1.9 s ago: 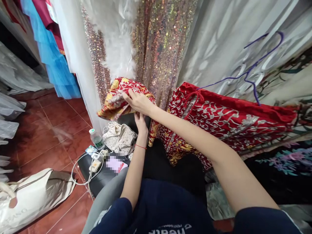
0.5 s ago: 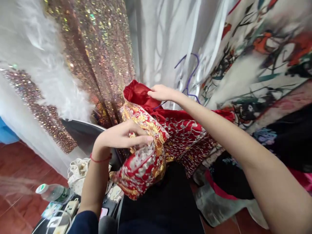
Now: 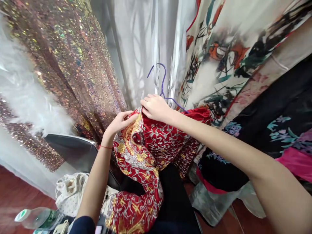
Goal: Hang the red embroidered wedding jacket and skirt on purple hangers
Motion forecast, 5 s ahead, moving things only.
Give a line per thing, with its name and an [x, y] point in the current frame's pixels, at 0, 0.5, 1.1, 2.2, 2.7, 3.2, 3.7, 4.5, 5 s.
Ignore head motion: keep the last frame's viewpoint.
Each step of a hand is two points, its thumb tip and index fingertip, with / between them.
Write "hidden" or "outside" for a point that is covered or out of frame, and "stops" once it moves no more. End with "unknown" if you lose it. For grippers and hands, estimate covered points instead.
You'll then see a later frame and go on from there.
red and gold embroidered wedding jacket: [136, 166] [145, 156] [147, 150] [123, 141] [124, 138] [129, 132] [131, 140] [124, 142] [139, 128]
left hand: [138, 114]/[134, 122] [158, 97]/[153, 109] [159, 102]/[155, 108] [135, 146]/[116, 152] [128, 128]/[120, 126] [118, 112]/[115, 109] [121, 130]/[113, 132] [117, 127]/[116, 128] [159, 131]/[152, 141]
right hand: [144, 107]/[143, 107] [171, 103]/[173, 113] [165, 112]/[169, 114] [162, 113]/[169, 116] [165, 115]/[165, 116] [178, 111]/[181, 114] [179, 113]/[179, 114] [178, 115]/[178, 115] [186, 113]/[187, 112]

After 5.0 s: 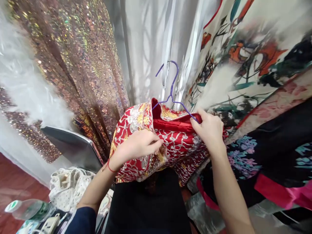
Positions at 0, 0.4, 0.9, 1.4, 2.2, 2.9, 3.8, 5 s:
red and gold embroidered wedding jacket: [139, 130] [138, 130] [139, 131] [143, 131] [142, 132] [151, 122] [180, 112] [191, 127]
left hand: [161, 137]/[152, 148] [184, 122]/[185, 113] [188, 121]/[184, 117] [162, 119]/[154, 101] [138, 115]/[136, 122] [141, 120]/[140, 128] unknown
right hand: [192, 119]/[194, 118] [188, 122]/[193, 125] [206, 115]/[205, 120] [197, 121]/[200, 123] [205, 120]/[202, 121] [206, 121]/[215, 137] [284, 105]/[284, 137] [307, 159]/[287, 157]

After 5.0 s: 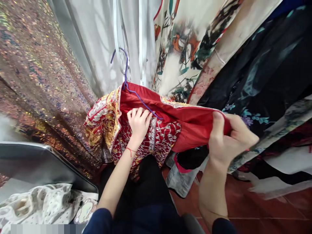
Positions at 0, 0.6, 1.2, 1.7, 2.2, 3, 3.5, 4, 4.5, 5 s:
red and gold embroidered wedding jacket: [151, 110] [138, 123] [137, 120] [139, 120] [135, 127] [141, 127] [134, 130] stops
left hand: [151, 112]/[149, 114] [150, 140]/[154, 133] [162, 124]/[161, 122] [166, 116]/[167, 117] [154, 136]/[152, 133] [152, 116]/[157, 111] [142, 141]/[143, 139] [134, 136]/[135, 136] [144, 158]/[145, 158] [130, 148]/[132, 148]
right hand: [212, 115]/[206, 118] [165, 151]/[161, 149] [190, 134]/[187, 133] [194, 130]/[191, 130] [160, 153]/[155, 154] [176, 95]/[185, 103] [164, 126]/[170, 121] [158, 111]/[165, 115] [175, 121]/[172, 120] [179, 124]/[177, 130]

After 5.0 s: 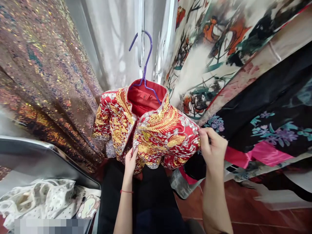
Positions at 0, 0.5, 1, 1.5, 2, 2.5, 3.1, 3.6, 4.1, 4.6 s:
left hand: [137, 149]/[139, 147] [132, 151]/[131, 154] [122, 149]/[118, 148] [128, 163]/[126, 167] [153, 160]/[153, 154] [99, 120]/[98, 120] [93, 132]/[97, 134] [108, 137]/[96, 132] [132, 158]/[130, 160] [136, 165]/[135, 166]
right hand: [202, 130]/[197, 136] [195, 133]/[191, 139] [145, 138]/[143, 127] [123, 123]/[121, 124] [121, 122]/[121, 126] [137, 119]/[138, 123] [155, 115]/[152, 107] [161, 124]/[153, 121] [142, 158]/[144, 159] [146, 158]/[146, 159]

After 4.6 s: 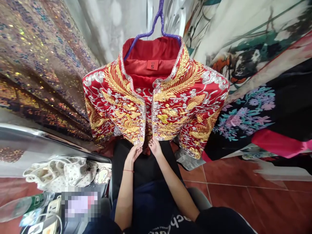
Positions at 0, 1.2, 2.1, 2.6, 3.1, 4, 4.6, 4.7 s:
left hand: [142, 144]/[141, 144] [147, 149]/[146, 150] [149, 149]/[149, 149] [148, 149]/[148, 149] [148, 148]/[148, 148] [149, 148]/[150, 149] [150, 149]/[149, 152] [150, 148]/[148, 153]
right hand: [151, 137]/[152, 138] [148, 149]/[148, 150] [150, 150]/[151, 151] [150, 150]/[151, 150] [150, 149]/[152, 151] [152, 150]/[152, 147] [152, 150]/[154, 149] [152, 151]/[154, 149]

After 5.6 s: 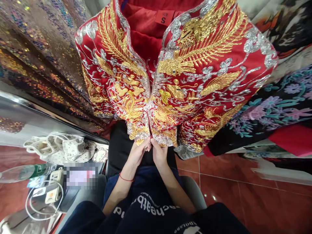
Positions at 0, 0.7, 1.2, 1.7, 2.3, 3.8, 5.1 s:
red and gold embroidered wedding jacket: [156, 84] [156, 85] [156, 87] [157, 88] [158, 90] [154, 91] [147, 86]
left hand: [150, 138]/[147, 146] [150, 139]/[147, 146] [152, 137]/[149, 142] [145, 137]/[145, 136] [146, 137]/[146, 135] [148, 105]/[148, 109] [125, 26]/[109, 47]
right hand: [151, 140]/[154, 141] [152, 139]/[155, 137] [156, 135]/[152, 140] [145, 138]/[145, 143] [146, 133]/[146, 139] [144, 54]/[132, 76] [184, 23]/[191, 53]

